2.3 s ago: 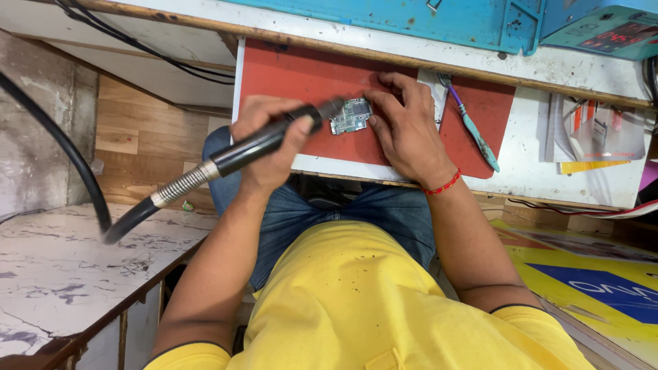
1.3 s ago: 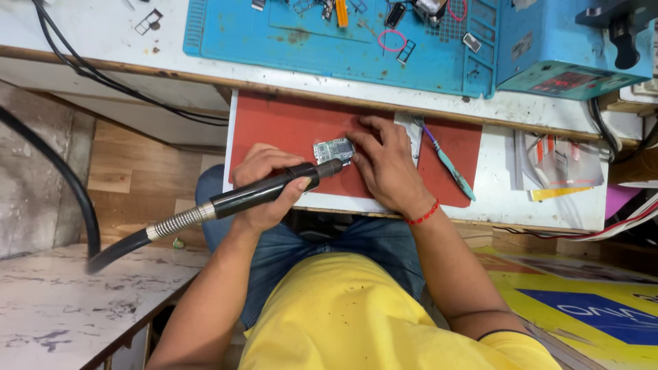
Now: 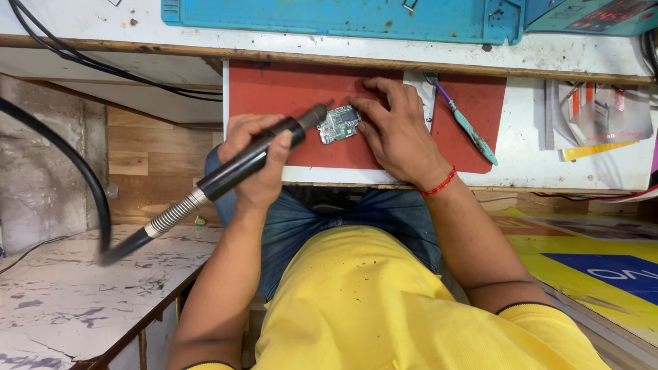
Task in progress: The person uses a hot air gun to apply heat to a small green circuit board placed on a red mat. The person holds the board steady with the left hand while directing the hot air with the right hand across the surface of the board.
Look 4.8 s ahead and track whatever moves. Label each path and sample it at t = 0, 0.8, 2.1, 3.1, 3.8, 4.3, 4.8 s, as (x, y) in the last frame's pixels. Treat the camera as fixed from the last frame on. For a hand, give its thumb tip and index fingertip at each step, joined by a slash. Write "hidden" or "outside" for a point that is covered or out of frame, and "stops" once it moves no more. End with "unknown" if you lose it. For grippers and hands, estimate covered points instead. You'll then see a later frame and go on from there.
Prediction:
black hot air gun: (242, 166) (249, 171) (244, 166) (246, 167) (247, 168) (253, 172) (254, 176)
left hand: (290, 133)/(279, 121) (310, 146)/(298, 131) (296, 129)/(286, 121) (304, 136)/(289, 123) (305, 137)/(295, 126) (316, 146)/(304, 134) (317, 151)/(305, 138)

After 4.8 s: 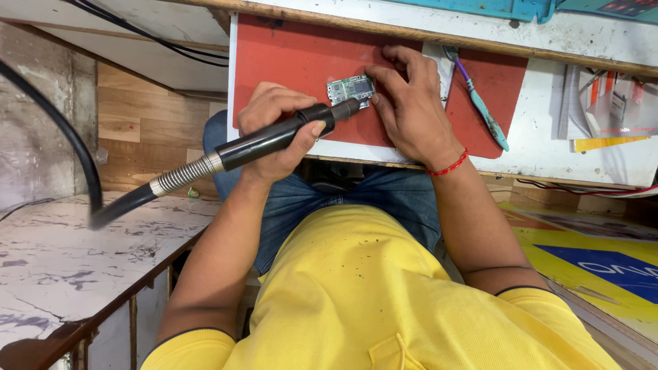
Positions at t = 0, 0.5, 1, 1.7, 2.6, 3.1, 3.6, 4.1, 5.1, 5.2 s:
black hot air gun: (257, 145) (257, 143) (250, 141) (252, 140) (253, 142) (255, 142) (245, 140) (243, 137) (241, 136) (257, 147)
left hand: (324, 124)/(312, 109) (325, 124)/(313, 107) (312, 111)/(300, 97) (319, 113)/(303, 98) (323, 124)/(311, 107) (320, 116)/(308, 103) (310, 106)/(297, 93) (307, 103)/(295, 92) (306, 105)/(292, 90) (324, 128)/(310, 108)

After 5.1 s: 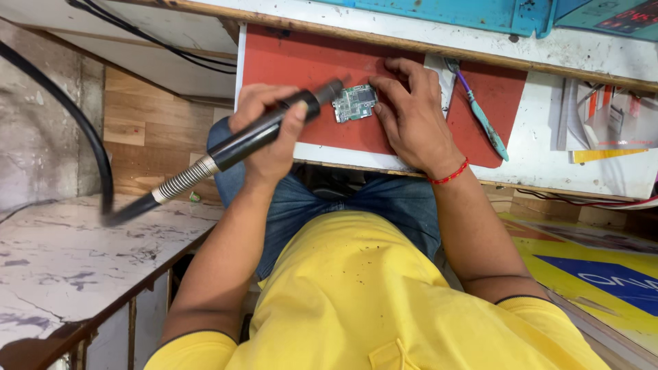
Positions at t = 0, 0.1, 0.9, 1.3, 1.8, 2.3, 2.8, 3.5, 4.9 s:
black hot air gun: (246, 141) (261, 152) (251, 144) (261, 148) (259, 149) (252, 144) stops
left hand: (310, 112)/(297, 98) (328, 135)/(314, 115) (316, 114)/(303, 101) (327, 128)/(311, 112) (325, 125)/(309, 110) (315, 110)/(301, 99) (309, 106)/(298, 96) stops

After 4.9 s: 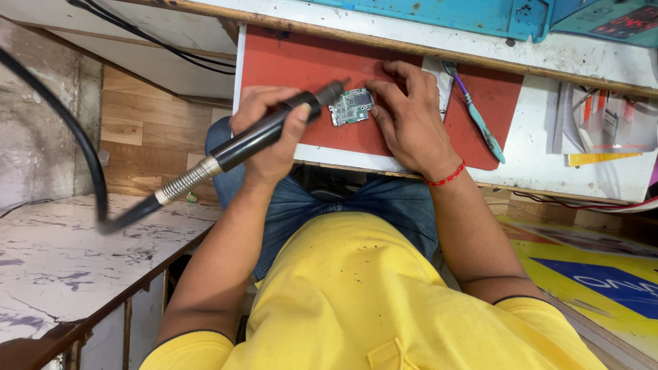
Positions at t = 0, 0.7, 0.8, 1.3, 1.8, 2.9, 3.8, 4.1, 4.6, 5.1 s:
left hand: (308, 108)/(297, 98) (308, 108)/(297, 98) (328, 133)/(315, 117) (325, 133)/(312, 118) (308, 119)/(298, 107) (322, 129)/(311, 113) (312, 116)/(299, 104) (325, 137)/(316, 121) stops
right hand: (374, 110)/(369, 83) (375, 110)/(371, 82) (376, 111)/(372, 84) (376, 110)/(371, 83) (365, 130)/(362, 81) (373, 113)/(371, 82) stops

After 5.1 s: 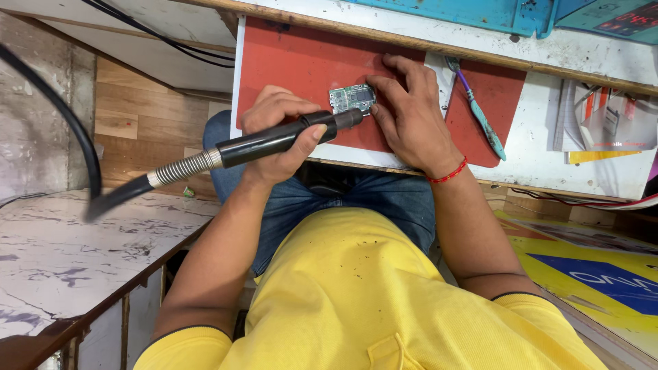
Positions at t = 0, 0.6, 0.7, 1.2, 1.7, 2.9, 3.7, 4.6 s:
left hand: (325, 128)/(315, 113) (311, 107)/(299, 96) (327, 130)/(315, 114) (328, 131)/(317, 113) (317, 114)/(304, 99) (319, 112)/(307, 99) (323, 120)/(312, 105) (314, 108)/(302, 97)

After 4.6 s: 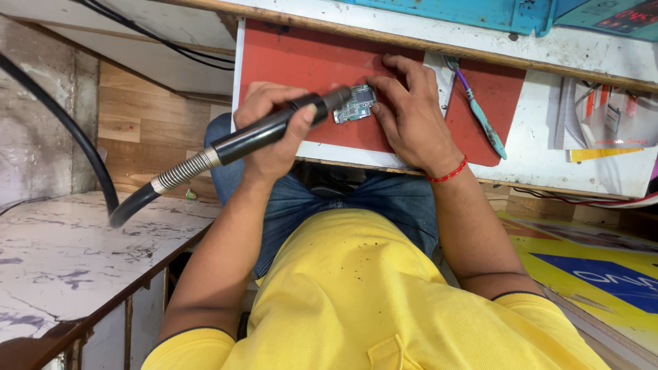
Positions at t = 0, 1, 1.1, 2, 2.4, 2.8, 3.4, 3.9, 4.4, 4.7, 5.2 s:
left hand: (314, 109)/(302, 98) (325, 125)/(312, 107) (312, 111)/(300, 99) (310, 111)/(297, 99) (323, 127)/(311, 113) (312, 115)/(303, 106) (317, 117)/(309, 106) (311, 105)/(299, 94) (311, 103)/(300, 94) (323, 124)/(313, 111) (327, 124)/(313, 109)
right hand: (376, 109)/(370, 79) (375, 107)/(370, 77) (375, 106)/(371, 76) (379, 103)/(373, 76) (367, 125)/(363, 80) (374, 117)/(365, 81) (380, 109)/(371, 79) stops

